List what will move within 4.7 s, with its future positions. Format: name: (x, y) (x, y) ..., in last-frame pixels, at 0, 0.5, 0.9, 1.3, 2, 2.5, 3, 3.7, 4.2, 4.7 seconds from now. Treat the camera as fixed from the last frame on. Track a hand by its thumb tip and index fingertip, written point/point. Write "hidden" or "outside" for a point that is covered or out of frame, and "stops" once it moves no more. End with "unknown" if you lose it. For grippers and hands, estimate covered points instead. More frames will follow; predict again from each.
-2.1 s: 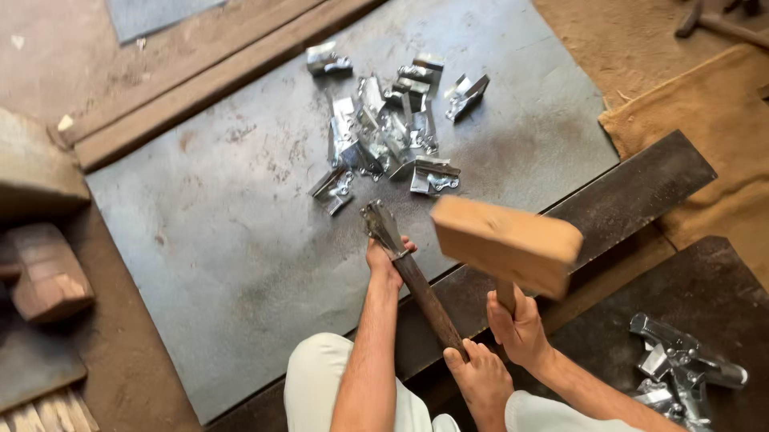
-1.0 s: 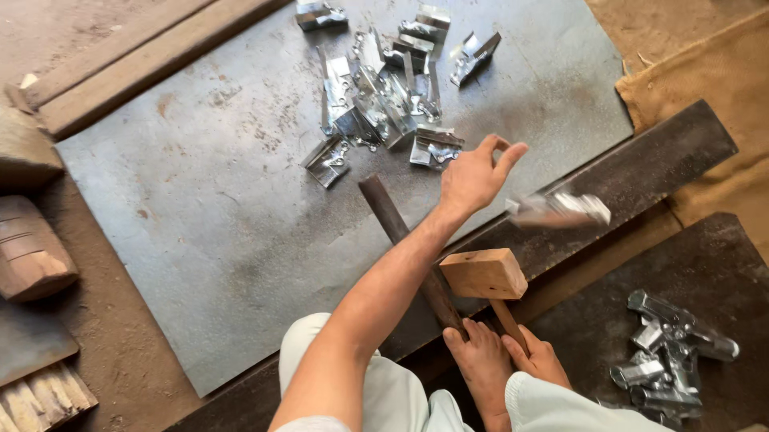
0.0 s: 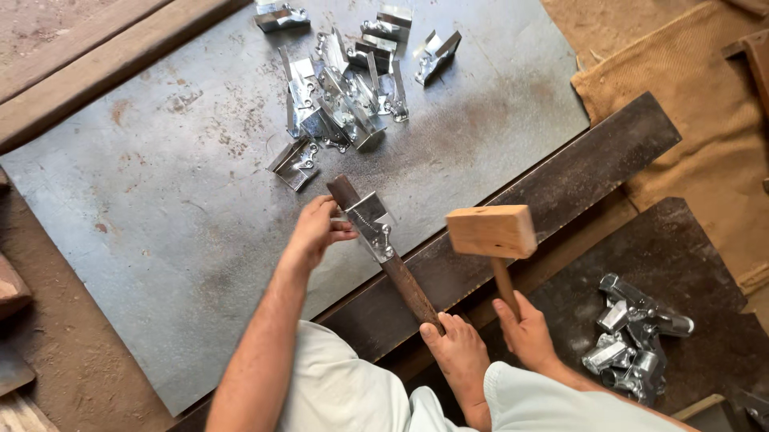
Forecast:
wooden mallet: (490, 232) (395, 282) (437, 210) (422, 178) (423, 222) (391, 207) (446, 221) (486, 222) (423, 218) (388, 220)
shiny sheet-metal clamp: (374, 227) (360, 224) (369, 234) (369, 246) (359, 232) (312, 166) (339, 179) (358, 219) (351, 214) (359, 215)
left hand: (332, 199)/(342, 199) (361, 205)/(344, 196) (309, 198)/(332, 214) (315, 211)/(335, 208) (314, 192)/(350, 197) (259, 141)/(310, 143) (396, 205)/(364, 163) (329, 192)/(338, 208) (308, 194)/(347, 205) (332, 199)/(368, 198)
right hand: (496, 304)/(498, 311) (460, 313)/(473, 301) (469, 287)/(477, 292) (437, 258)/(440, 280) (418, 268)/(425, 266) (434, 268)/(448, 271) (458, 291)/(462, 298) (454, 283)/(459, 300) (448, 280)/(452, 276) (436, 275)/(447, 272)

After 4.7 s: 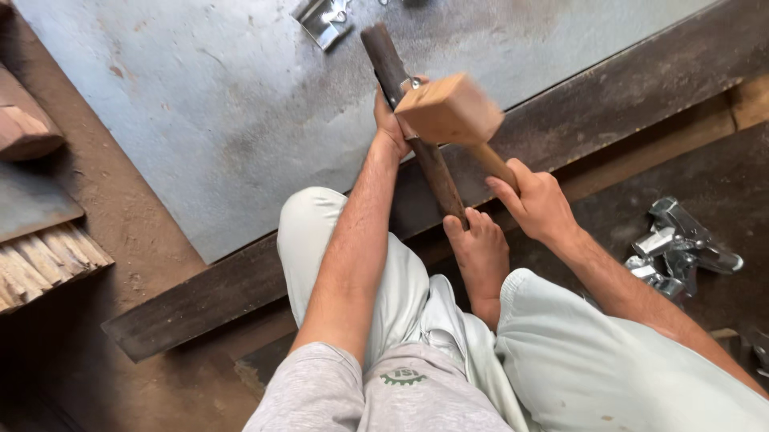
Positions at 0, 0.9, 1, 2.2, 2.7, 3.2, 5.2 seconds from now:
wooden mallet: (449, 110) (609, 53) (702, 177) (513, 189) (604, 143) (477, 140) (514, 134)
shiny sheet-metal clamp: (408, 102) (394, 76) (399, 81) (629, 162) (634, 193) stops
shiny sheet-metal clamp: (323, 20) (323, 20) (323, 20) (323, 20) (300, 22) (399, 101) hidden
left hand: (380, 78)/(423, 81) (358, 85)/(407, 83) (393, 88)/(414, 93) (591, 4)/outside outside/(242, 12) (377, 80)/(357, 64) (421, 69)/(414, 12)
right hand: (495, 183)/(506, 181) (560, 174)/(549, 186) (615, 213)/(584, 195) (506, 239)/(515, 244) (504, 212)/(509, 225) (504, 192)/(521, 193) (527, 214)/(529, 227)

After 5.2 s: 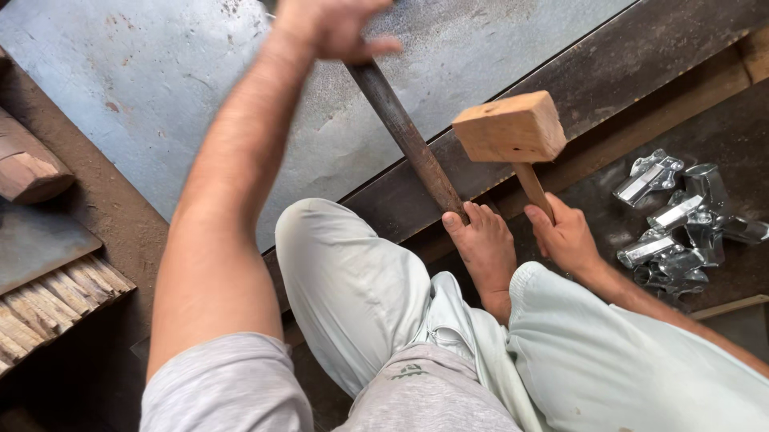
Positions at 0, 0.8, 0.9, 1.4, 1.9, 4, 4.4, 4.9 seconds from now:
wooden mallet: (509, 128) (458, 83) (537, 79) (444, 98) (495, 91) (615, 140) (491, 172) (610, 72)
shiny sheet-metal clamp: hidden (375, 72) (385, 85) (373, 90) (377, 91) (578, 146) stops
left hand: (407, 76)/(394, 20) (354, 52)/(348, 72) (354, 59)/(354, 72) (335, 76)/(386, 82) (339, 80)/(372, 75) outside (390, 72)/(339, 44) (323, 63)/(359, 85)
right hand: (530, 208)/(534, 220) (487, 170)/(494, 177) (507, 160)/(505, 171) (493, 169)/(515, 171) (509, 172)/(515, 196) (568, 218)/(570, 234) (510, 214)/(524, 211) (578, 143)/(574, 150)

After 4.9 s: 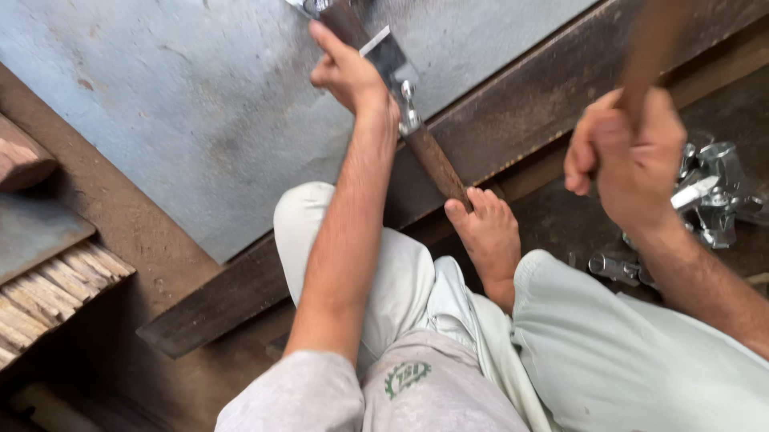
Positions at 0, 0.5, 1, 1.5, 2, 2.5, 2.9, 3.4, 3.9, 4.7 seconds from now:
wooden mallet: (655, 42) (577, 22) (449, 44) (754, 104) outside (635, 120) (569, 77) (470, 34) (489, 50) (511, 117)
shiny sheet-metal clamp: (602, 126) (602, 126) (602, 126) (607, 130) (648, 174) hidden hidden hidden hidden hidden
shiny sheet-metal clamp: (394, 79) (393, 98) (340, 26) (342, 12) (378, 66) (378, 62) (377, 64) (372, 72) (361, 43) hidden
left hand: (313, 28)/(354, 53) (337, 54)/(365, 50) outside (404, 103)/(401, 70) (338, 22)/(360, 36) (344, 24)/(347, 49) (331, 23)/(357, 37) (347, 43)/(386, 30) (318, 54)/(369, 32) unknown
right hand: (610, 129)/(601, 135) (512, 117)/(502, 134) (493, 148)/(511, 153) (612, 131)/(629, 149) (669, 141)/(708, 160) (547, 196)/(548, 203) (516, 159)/(516, 159) (510, 145)/(523, 144) (516, 158)/(515, 179) (627, 171)/(614, 179)

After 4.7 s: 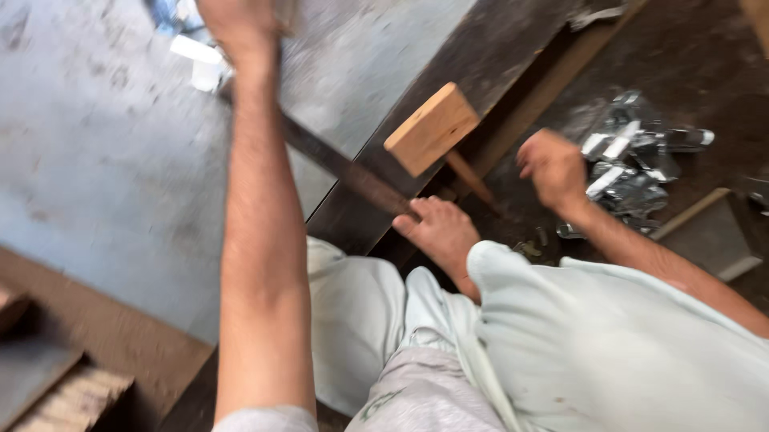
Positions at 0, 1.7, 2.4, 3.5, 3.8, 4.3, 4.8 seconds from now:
wooden mallet: (431, 128) (486, 188) (552, 151) (500, 2) (347, 41) (379, 68) (358, 90)
shiny sheet-metal clamp: hidden hidden (302, 128) (326, 135) (329, 142) (324, 140) (313, 133)
right hand: (544, 144)/(540, 154) (489, 216)/(483, 196) (525, 191)/(523, 188) (460, 139)/(457, 142) (401, 138)/(408, 145) (398, 144)/(399, 145) (395, 165)/(403, 153)

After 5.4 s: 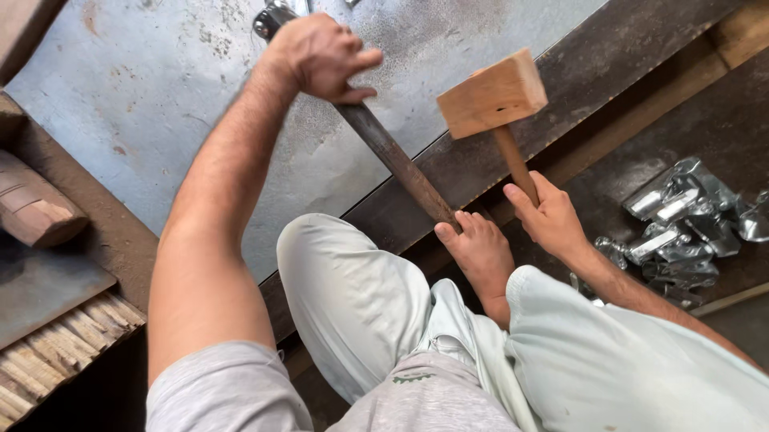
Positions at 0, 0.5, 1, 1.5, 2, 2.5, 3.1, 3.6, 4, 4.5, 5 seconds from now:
wooden mallet: (491, 95) (476, 83) (518, 99) (434, 71) (476, 135) (460, 80) (636, 103) (413, 114) (429, 116) (475, 175) (639, 197)
shiny sheet-metal clamp: (276, 24) (360, 100) (366, 113) (356, 110) (363, 116) (355, 101) (353, 106) (353, 109) (355, 109) hidden hidden
left hand: (369, 95)/(351, 64) (321, 69)/(338, 90) (329, 85)/(343, 103) (314, 99)/(355, 89) (358, 97)/(368, 78) (321, 99)/(342, 88) (371, 109)/(371, 90) (356, 114)/(372, 101) (352, 117)/(371, 106) outside (262, 13)/(232, 7)
right hand: (508, 190)/(518, 199) (500, 192)/(506, 199) (479, 181)/(483, 183) (475, 156)/(489, 162) (471, 177)/(483, 175) (489, 167)/(500, 181) (529, 203)/(517, 200) (471, 183)/(487, 177) (474, 182)/(484, 174) (509, 232)/(517, 228) (450, 243)/(455, 231)

